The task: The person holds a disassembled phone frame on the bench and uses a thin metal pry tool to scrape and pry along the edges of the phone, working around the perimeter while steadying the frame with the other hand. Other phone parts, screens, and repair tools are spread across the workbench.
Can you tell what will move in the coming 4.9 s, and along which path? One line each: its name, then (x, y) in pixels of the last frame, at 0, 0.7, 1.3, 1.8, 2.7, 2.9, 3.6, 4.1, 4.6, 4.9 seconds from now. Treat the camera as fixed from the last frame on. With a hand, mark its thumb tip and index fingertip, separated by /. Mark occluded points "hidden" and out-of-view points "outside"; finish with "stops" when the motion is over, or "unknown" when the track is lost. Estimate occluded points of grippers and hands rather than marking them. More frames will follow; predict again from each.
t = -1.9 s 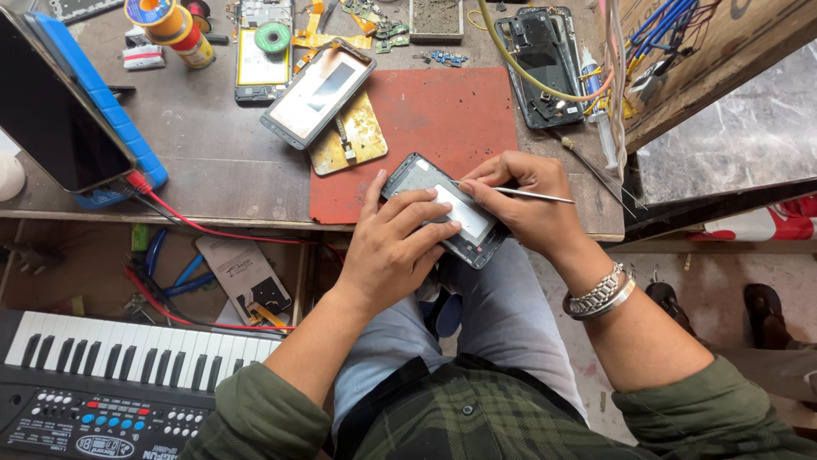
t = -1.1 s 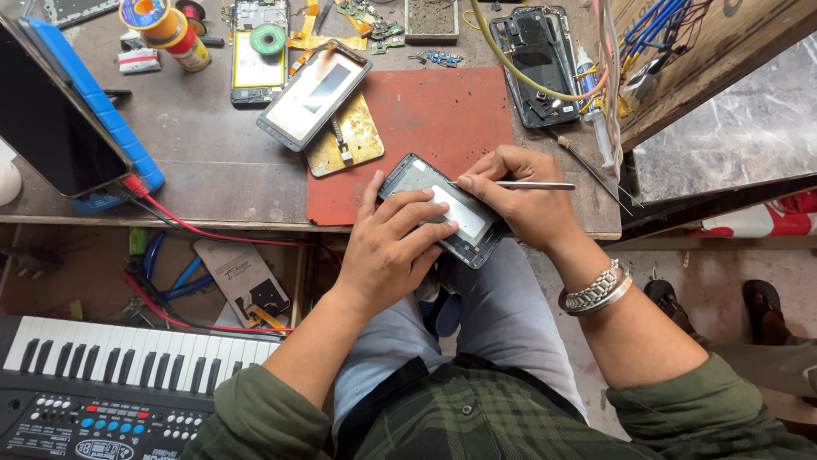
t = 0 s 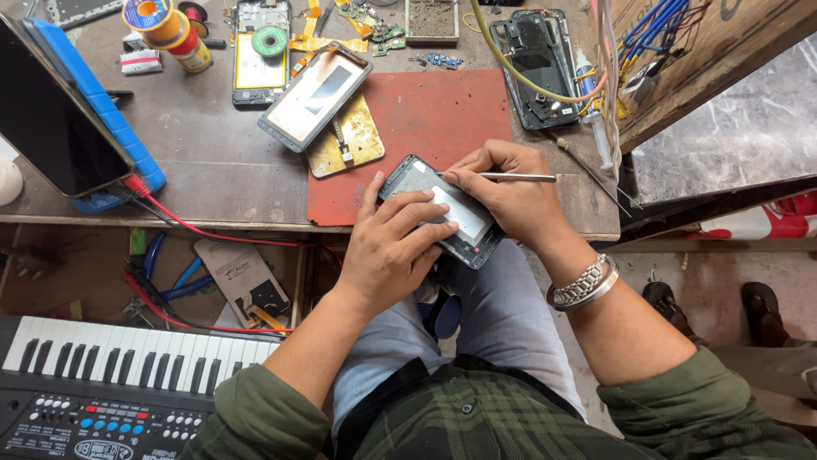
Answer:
thin metal pry tool (tweezers): (499, 176) (509, 171) (498, 172) (505, 178) (505, 176) (488, 175) (502, 167) (478, 175) (504, 185) (466, 180)
right hand: (457, 177)/(463, 180) (454, 172)/(468, 180) (452, 172)/(460, 176) (450, 171)/(462, 181) (451, 166)/(460, 178) (448, 170)/(455, 171) (454, 158)/(458, 163) (433, 166)/(466, 164) (447, 178)/(474, 160) (429, 154)/(462, 154)

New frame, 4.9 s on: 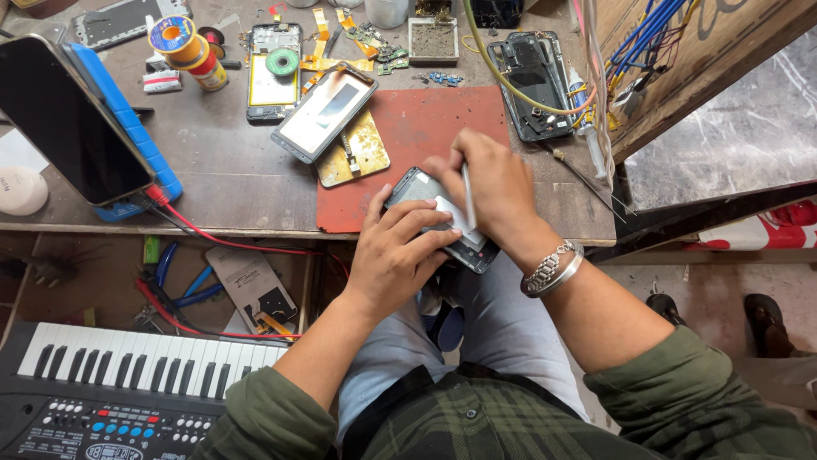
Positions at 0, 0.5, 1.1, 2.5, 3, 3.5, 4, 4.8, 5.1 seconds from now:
dark phone frame with silver plate: (447, 220) (460, 217) (461, 218) (463, 213) stops
thin metal pry tool (tweezers): (467, 192) (507, 191) (501, 176) (502, 160) (498, 171) (482, 166) (492, 160) (481, 166) (487, 168)
left hand: (442, 257)/(457, 236) (443, 244)/(437, 224) (445, 243)/(442, 223) (445, 241)/(447, 222) (442, 239)/(443, 224) stops
right hand: (432, 166)/(463, 166) (467, 176)/(472, 170) (455, 183)/(461, 178) (453, 165)/(465, 161) (453, 180)/(461, 176) (439, 181)/(446, 177) stops

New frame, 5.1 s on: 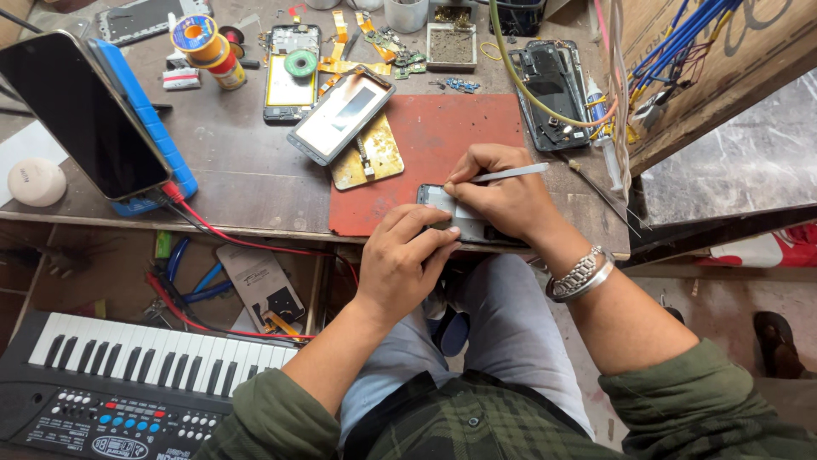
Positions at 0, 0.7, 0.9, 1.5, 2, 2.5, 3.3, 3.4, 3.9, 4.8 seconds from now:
thin metal pry tool (tweezers): (499, 175) (501, 173) (485, 174) (489, 168) (482, 167) (534, 168) (527, 200) (525, 202) (513, 212) (556, 189)
left hand: (454, 243)/(451, 234) (454, 243)/(451, 234) (454, 243)/(452, 233) (455, 243)/(453, 234) (455, 243)/(452, 234) (451, 241)/(453, 230) (413, 186)/(402, 185) (409, 180)/(398, 183) (387, 168)/(379, 167) (445, 247)/(424, 183)
right hand: (451, 186)/(459, 185) (445, 188)/(458, 182) (436, 190)/(446, 184) (435, 187)/(445, 184) (437, 187)/(441, 184) (479, 162)/(486, 156) (493, 181)/(497, 171) (488, 182)/(494, 172) (482, 187)/(484, 180) (529, 167)/(529, 158)

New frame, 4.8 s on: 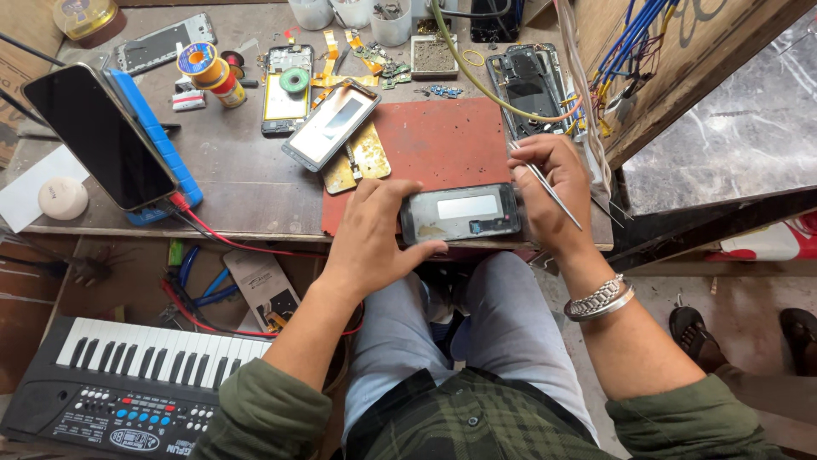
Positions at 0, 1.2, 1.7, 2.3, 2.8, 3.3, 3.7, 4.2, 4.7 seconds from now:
dark phone frame with silver plate: (461, 215) (361, 199) (355, 238) (346, 257) stops
thin metal pry tool (tweezers): (546, 187) (541, 186) (481, 196) (486, 201) (470, 205) (482, 190) (484, 175) (493, 141) (487, 131)
left hand: (440, 247)/(416, 186) (379, 176)/(389, 141) (368, 202)/(374, 168) (361, 235)/(361, 193) stops
right hand: (519, 166)/(518, 158) (517, 157)/(508, 157) (485, 220)/(482, 227) (494, 214)/(496, 205) (496, 219)/(487, 206) (499, 203)/(492, 190) (499, 191)/(495, 177) (502, 152)/(500, 143) (491, 144)/(493, 137)

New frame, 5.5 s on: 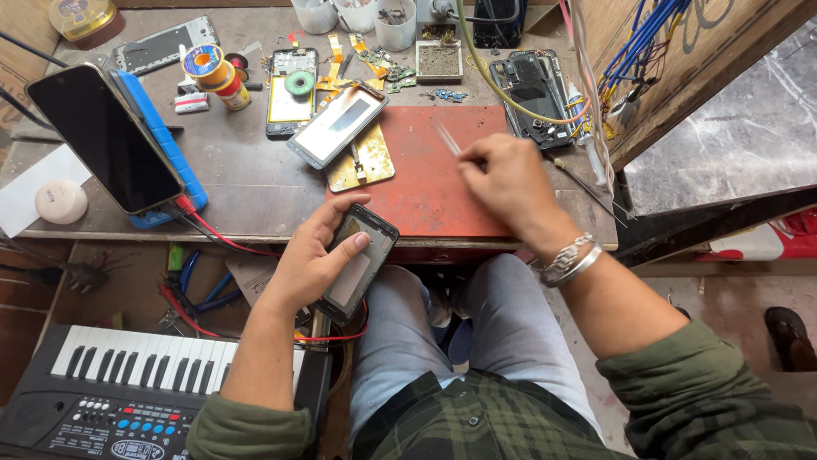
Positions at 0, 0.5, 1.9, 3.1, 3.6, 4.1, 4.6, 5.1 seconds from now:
dark phone frame with silver plate: (352, 263) (350, 263) (403, 219) (424, 210) (426, 218) stops
thin metal pry tool (tweezers): (454, 146) (489, 147) (533, 205) (513, 214) (513, 220) (507, 200) (513, 201) (507, 196)
left hand: (366, 240)/(369, 198) (365, 241)/(368, 199) (429, 219)/(440, 152) (422, 244)/(406, 211) (426, 254)/(413, 218) (420, 258)/(420, 227) stops
right hand: (462, 164)/(464, 155) (492, 167)/(494, 159) (551, 220)/(519, 193) (484, 205)/(490, 199) (486, 207)/(486, 199) (473, 186)/(479, 184) (474, 185)/(488, 192) (471, 186)/(483, 189)

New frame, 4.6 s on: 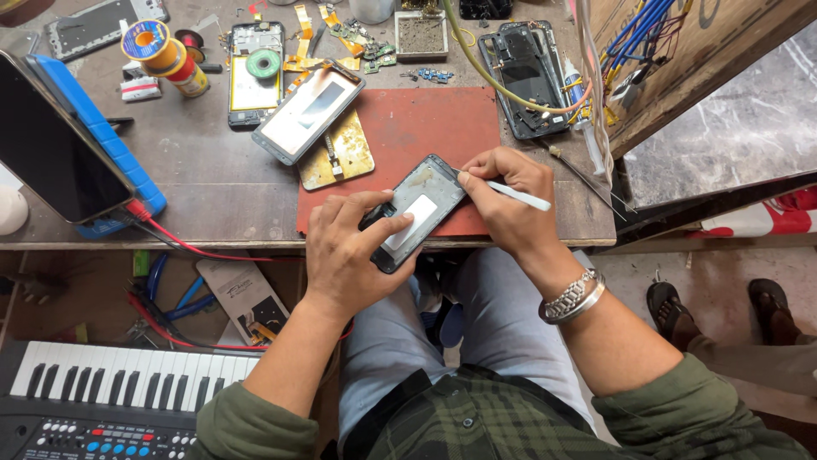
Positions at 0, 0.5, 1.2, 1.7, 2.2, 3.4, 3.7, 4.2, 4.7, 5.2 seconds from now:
dark phone frame with silver plate: (415, 212) (415, 212) (415, 212) (416, 212) (415, 211) (416, 210) (415, 209) (414, 209) (418, 208) (434, 226)
thin metal pry tool (tweezers): (504, 189) (498, 183) (503, 176) (515, 175) (500, 167) (502, 167) (489, 159) (485, 158) (528, 163) (550, 187)
left hand: (408, 252)/(407, 221) (410, 252)/(408, 220) (411, 252)/(407, 220) (411, 252)/(407, 220) (410, 250)/(407, 219) (411, 250)/(406, 218) (411, 248)/(407, 216) (406, 249)/(407, 218) (412, 247)/(407, 215) (399, 263)/(426, 245)
right hand: (463, 172)/(478, 179) (460, 173)/(472, 176) (462, 169)/(470, 171) (464, 165)/(469, 170) (454, 161)/(466, 164) (449, 161)/(466, 164) (445, 157)/(456, 156) (442, 158)/(450, 154) (481, 145)/(487, 143) (522, 148)/(511, 146)

